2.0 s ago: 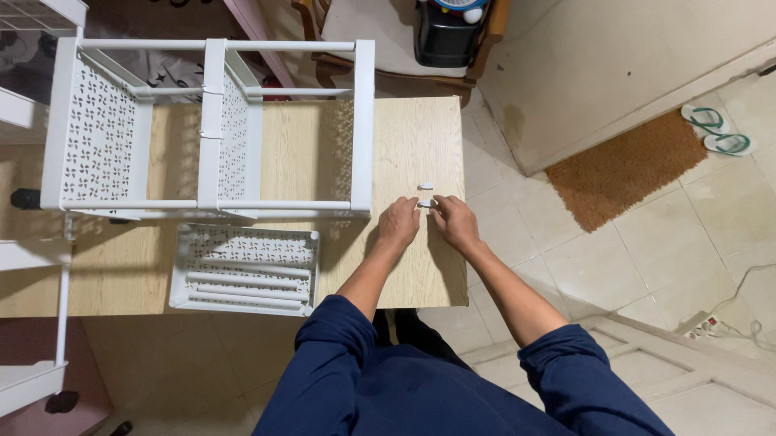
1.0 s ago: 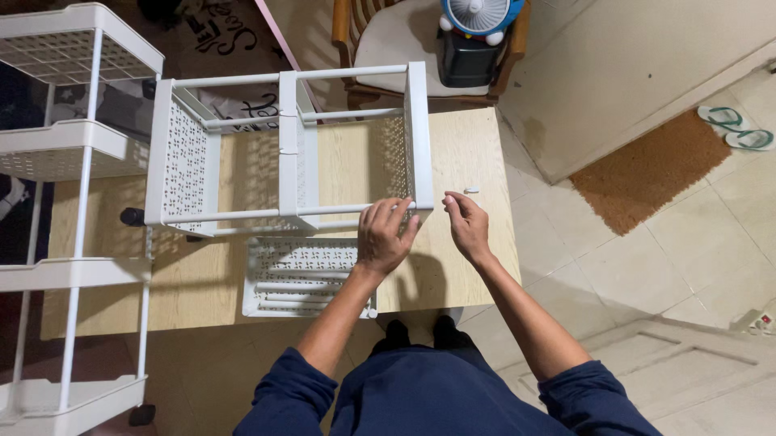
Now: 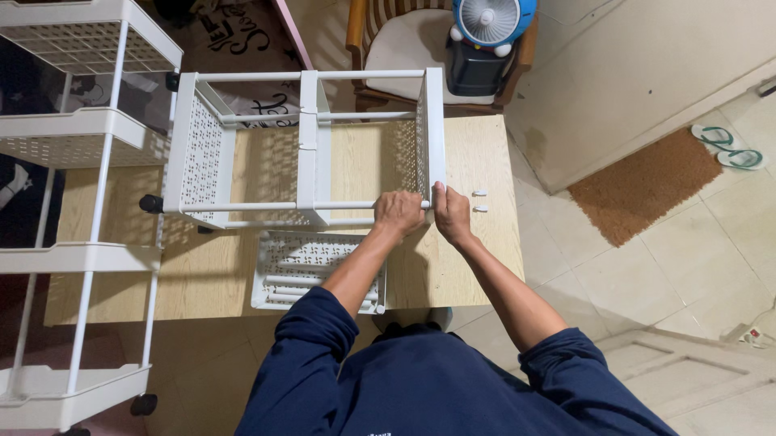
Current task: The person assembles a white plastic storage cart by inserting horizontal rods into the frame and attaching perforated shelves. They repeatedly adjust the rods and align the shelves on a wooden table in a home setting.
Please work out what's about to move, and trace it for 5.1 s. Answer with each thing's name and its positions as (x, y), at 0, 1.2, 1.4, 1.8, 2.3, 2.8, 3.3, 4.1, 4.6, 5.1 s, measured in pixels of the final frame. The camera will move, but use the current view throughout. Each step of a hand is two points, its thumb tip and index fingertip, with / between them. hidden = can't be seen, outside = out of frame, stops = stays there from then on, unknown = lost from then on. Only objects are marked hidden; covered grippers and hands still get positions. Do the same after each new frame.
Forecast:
white plastic cart frame: (310, 150) (312, 150) (313, 149) (311, 149) (313, 146) (309, 145) (310, 146) (310, 145) (297, 168) (288, 169)
white perforated shelf tray: (430, 140) (432, 140) (432, 140) (432, 139) (432, 137) (432, 137) (432, 138) (436, 144) (434, 157) (436, 165)
left hand: (411, 206)/(409, 212) (418, 210)/(414, 211) (418, 206)/(418, 203) (415, 207)/(413, 210) (421, 204)/(422, 201) (418, 209)/(416, 211) (413, 209)/(411, 204) (380, 175)/(381, 181) (372, 156)/(372, 155) (387, 127)/(383, 111)
right hand: (438, 182)/(436, 198) (438, 183)/(436, 201) (438, 182)/(436, 201) (438, 181)/(435, 200) (440, 179)/(438, 198) (443, 180)/(440, 198) (445, 183)/(441, 204) (435, 202)/(430, 206) (449, 182)/(441, 198) (450, 169)/(438, 188)

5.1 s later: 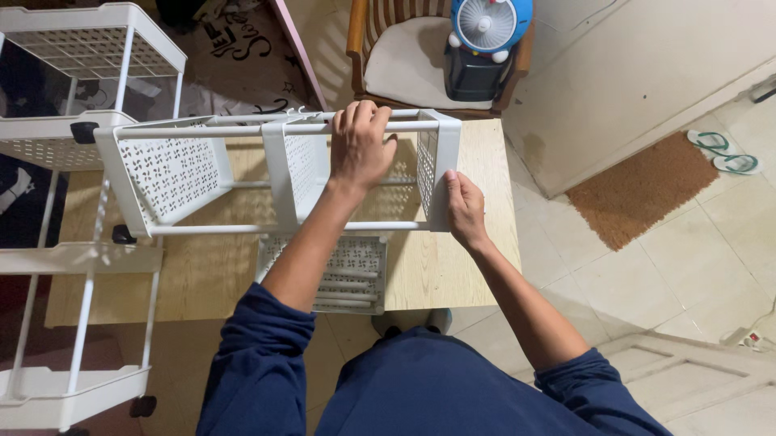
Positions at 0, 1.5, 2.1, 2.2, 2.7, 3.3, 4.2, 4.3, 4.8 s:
white plastic cart frame: (291, 173) (285, 149) (278, 145) stops
white perforated shelf tray: (438, 170) (428, 142) (420, 138) stops
left hand: (389, 132)/(385, 116) (404, 164)/(403, 180) (393, 169)/(392, 174) (395, 170)/(394, 172) (399, 154)/(399, 167) (399, 170)/(400, 171) (399, 170)/(399, 171) (398, 170)/(399, 171) (402, 158)/(401, 166)
right hand: (451, 174)/(439, 192) (438, 132)/(432, 158) (425, 123)/(425, 148) stops

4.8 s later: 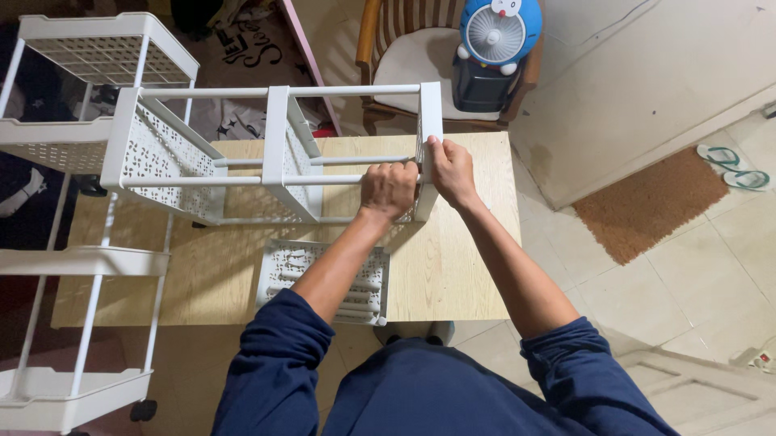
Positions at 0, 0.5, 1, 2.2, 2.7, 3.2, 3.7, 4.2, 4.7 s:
white plastic cart frame: (286, 153) (278, 152) (281, 149) (269, 153) stops
white perforated shelf tray: (428, 150) (424, 150) (425, 151) (457, 186) (465, 154) (480, 148) (495, 179) (488, 219) (486, 245)
left hand: (408, 170)/(407, 178) (397, 186)/(395, 187) (404, 181)/(401, 177) (463, 144)/(445, 152) (452, 149)/(445, 150) (459, 180)/(444, 152) (456, 165)/(451, 147) (446, 213)/(441, 193) (444, 221)/(428, 198)
right hand: (433, 137)/(430, 158) (437, 138)/(431, 155) (441, 138)/(431, 156) (465, 212)/(470, 228) (482, 191)/(482, 182) (514, 198)/(515, 177) (539, 224)/(544, 202) (532, 219)/(541, 201) (529, 236)/(528, 220)

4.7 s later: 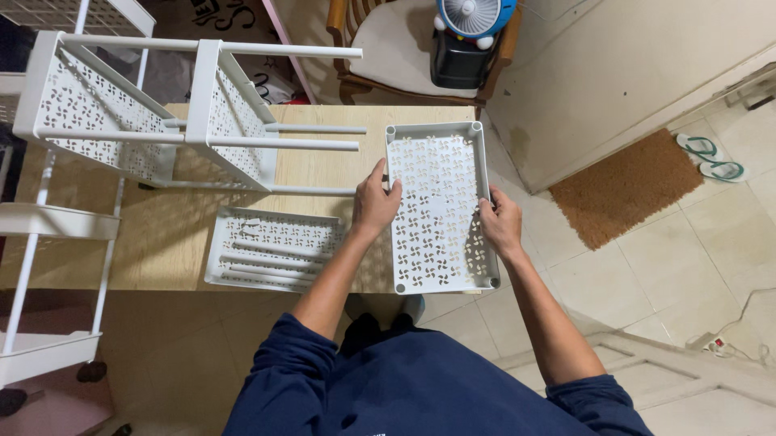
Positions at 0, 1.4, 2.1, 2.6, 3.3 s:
white perforated shelf tray: (440, 207) (452, 253) (412, 249) (370, 259) (285, 260)
left hand: (397, 181)/(383, 158) (396, 191)/(393, 196) (331, 229)/(330, 232) (289, 251)/(289, 247) (206, 260)/(209, 256)
right hand: (484, 199)/(484, 184) (480, 217)/(473, 203) (491, 245)/(495, 232) (448, 255)/(451, 232) (359, 259)/(364, 248)

